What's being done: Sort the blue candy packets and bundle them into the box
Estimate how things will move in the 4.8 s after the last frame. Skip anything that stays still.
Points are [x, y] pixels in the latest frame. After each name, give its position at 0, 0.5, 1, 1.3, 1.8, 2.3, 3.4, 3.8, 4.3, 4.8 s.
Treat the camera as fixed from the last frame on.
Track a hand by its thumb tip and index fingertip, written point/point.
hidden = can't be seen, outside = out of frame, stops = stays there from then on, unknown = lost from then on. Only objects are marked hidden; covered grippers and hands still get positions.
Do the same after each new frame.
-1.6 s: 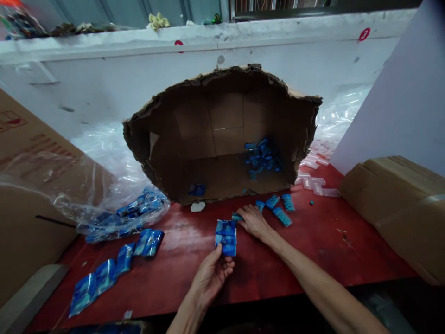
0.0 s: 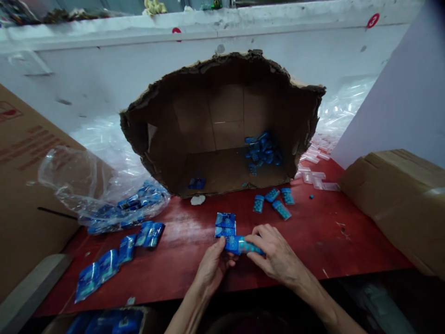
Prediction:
blue printed candy sleeve: [232, 244] [231, 246] [231, 246] [232, 246] [231, 245] [234, 246] [238, 248] [187, 237] [164, 226] [164, 226]
left hand: [226, 238]/[231, 247] [225, 238]/[230, 248] [225, 239]/[229, 247] [225, 239]/[229, 248] [225, 239]/[229, 248] [229, 241]/[234, 243] [241, 251]/[247, 246] [182, 243]/[196, 238] [215, 242]/[217, 241] [235, 230]/[238, 234]
right hand: [251, 253]/[245, 244] [252, 255]/[244, 246] [250, 258]/[244, 248] [251, 257]/[244, 245] [251, 256]/[245, 245] [248, 258]/[242, 244] [245, 264]/[238, 230] [239, 237]/[234, 229] [228, 219]/[228, 221] [232, 215]/[231, 218]

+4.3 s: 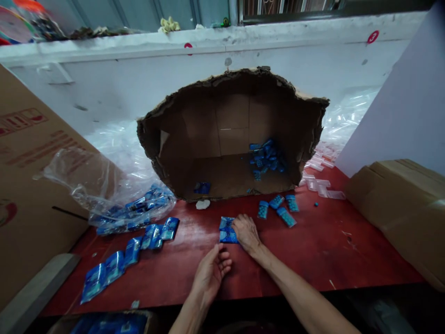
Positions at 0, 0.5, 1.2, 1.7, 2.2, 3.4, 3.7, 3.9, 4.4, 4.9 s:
blue candy container: [263, 210] [263, 210] [263, 210] [263, 209] [255, 225] [251, 251] [244, 253] stops
blue printed candy sleeve: [228, 236] [230, 232] [236, 239] [235, 243] [233, 240] [238, 245] [232, 246] [233, 247] stops
left hand: [221, 246]/[222, 246] [241, 235]/[243, 239] [239, 239]/[239, 243] [231, 242]/[234, 249] [228, 241]/[233, 249] [236, 243]/[241, 248] [233, 243]/[240, 244] [235, 244]/[240, 244] [238, 247]/[244, 246] [239, 248]/[245, 244]
right hand: [234, 224]/[233, 226] [237, 220]/[236, 223] [241, 232]/[243, 243] [262, 213]/[252, 206] [259, 231]/[253, 222] [248, 260]/[242, 245] [249, 256]/[241, 240] [249, 256]/[242, 239] [248, 260]/[243, 236] [248, 258]/[241, 236]

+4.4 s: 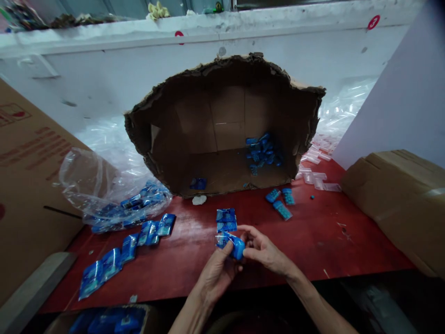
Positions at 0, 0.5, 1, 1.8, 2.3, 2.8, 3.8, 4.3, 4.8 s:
blue printed candy sleeve: [229, 243] [230, 244] [228, 242] [229, 246] [228, 245] [229, 249] [234, 248] [221, 247] [164, 227]
left hand: [233, 242]/[239, 240] [234, 243]/[240, 238] [230, 240]/[239, 240] [233, 244]/[239, 246] [233, 245]/[239, 244] [232, 245]/[238, 245] [237, 248]/[242, 249] [223, 246]/[224, 241] [192, 243]/[192, 241]
right hand: [243, 254]/[237, 230] [243, 252]/[235, 231] [240, 248]/[234, 231] [242, 252]/[233, 235] [240, 256]/[237, 233] [242, 256]/[236, 235] [244, 257]/[240, 235] [238, 251]/[233, 235] [231, 217]/[229, 220]

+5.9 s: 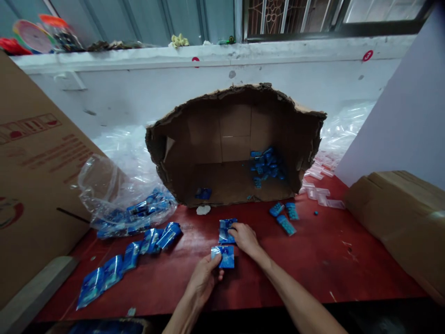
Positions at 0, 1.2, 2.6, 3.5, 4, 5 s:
blue candy container: [286, 225] [286, 225] [270, 218] [249, 249] [247, 255] hidden
blue printed candy sleeve: [223, 256] [225, 231] [232, 241] [236, 251] [240, 253] [175, 248]
left hand: [224, 253]/[223, 257] [224, 229]/[226, 231] [229, 238]/[230, 247] [231, 242]/[233, 251] [235, 247]/[239, 249] [168, 251]/[182, 245]
right hand: [231, 230]/[229, 234] [232, 240]/[225, 238] [264, 223]/[261, 214] [258, 260]/[252, 241] [251, 263]/[250, 242] [237, 243]/[233, 238]

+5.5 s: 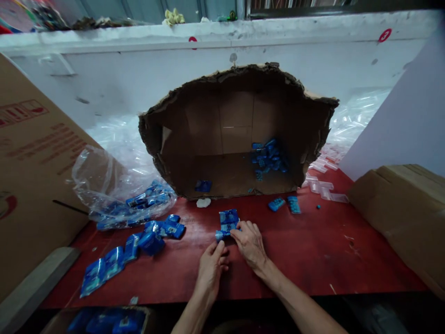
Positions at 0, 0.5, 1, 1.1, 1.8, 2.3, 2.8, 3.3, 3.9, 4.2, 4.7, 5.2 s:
blue candy container: [277, 203] [277, 203] [277, 203] [277, 203] [264, 228] [259, 240] [256, 243] [256, 248] stops
blue printed candy sleeve: [224, 235] [239, 244] [244, 243] [242, 240] [240, 242] [237, 244] [234, 244] [233, 245] [233, 247] stops
left hand: [225, 242]/[224, 243] [239, 239]/[239, 244] [242, 238]/[243, 242] [238, 237]/[238, 244] [234, 239]/[237, 243] [231, 238]/[237, 249] [227, 239]/[233, 251] [226, 239]/[231, 252] [226, 240]/[232, 253] [229, 239]/[235, 250] stops
right hand: [234, 234]/[231, 238] [241, 236]/[240, 242] [251, 230]/[251, 239] [263, 219]/[257, 211] [274, 220]/[264, 212] [270, 248]/[266, 230] [266, 254]/[262, 235] [266, 259]/[262, 240] [267, 264]/[261, 242] [266, 259]/[262, 241] [268, 266]/[262, 244] [269, 260]/[265, 242]

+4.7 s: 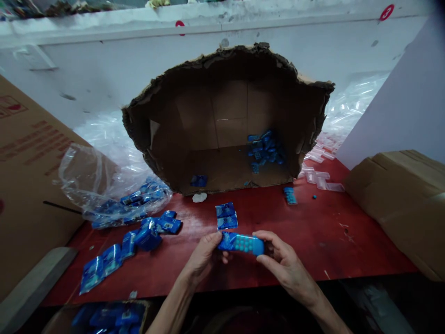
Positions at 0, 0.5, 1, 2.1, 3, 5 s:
blue printed candy sleeve: [227, 241] [229, 242] [229, 243] [238, 243] [238, 245] [166, 245]
left hand: [223, 234]/[229, 243] [224, 235]/[230, 244] [224, 234]/[231, 246] [231, 238]/[236, 241] [238, 242]/[249, 243] [224, 235]/[223, 220]
right hand: [261, 258]/[255, 237] [262, 252]/[259, 235] [261, 258]/[257, 238] [250, 260]/[247, 246] [248, 256]/[244, 231] [236, 227]/[232, 229]

